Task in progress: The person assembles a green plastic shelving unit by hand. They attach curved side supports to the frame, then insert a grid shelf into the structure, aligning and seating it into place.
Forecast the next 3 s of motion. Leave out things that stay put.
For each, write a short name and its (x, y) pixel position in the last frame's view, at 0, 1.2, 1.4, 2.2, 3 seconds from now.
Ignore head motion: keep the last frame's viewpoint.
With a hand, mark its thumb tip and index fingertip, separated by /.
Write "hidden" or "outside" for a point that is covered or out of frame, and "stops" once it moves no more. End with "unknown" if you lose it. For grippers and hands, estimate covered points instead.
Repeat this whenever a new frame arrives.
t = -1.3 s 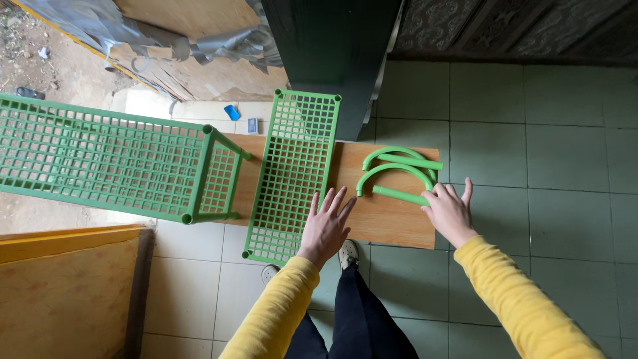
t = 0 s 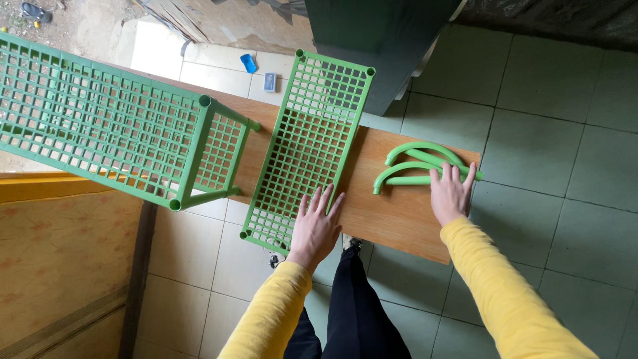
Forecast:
straight green plastic tube: (427, 181) (423, 181) (413, 191) hidden hidden
left hand: (340, 227)/(342, 192) (326, 235)/(324, 197) (323, 237)/(317, 195) (207, 257)/(155, 224) (10, 264)/outside
right hand: (440, 182)/(435, 172) (396, 190)/(398, 173) (356, 198)/(358, 174) (173, 247)/(153, 216) outside

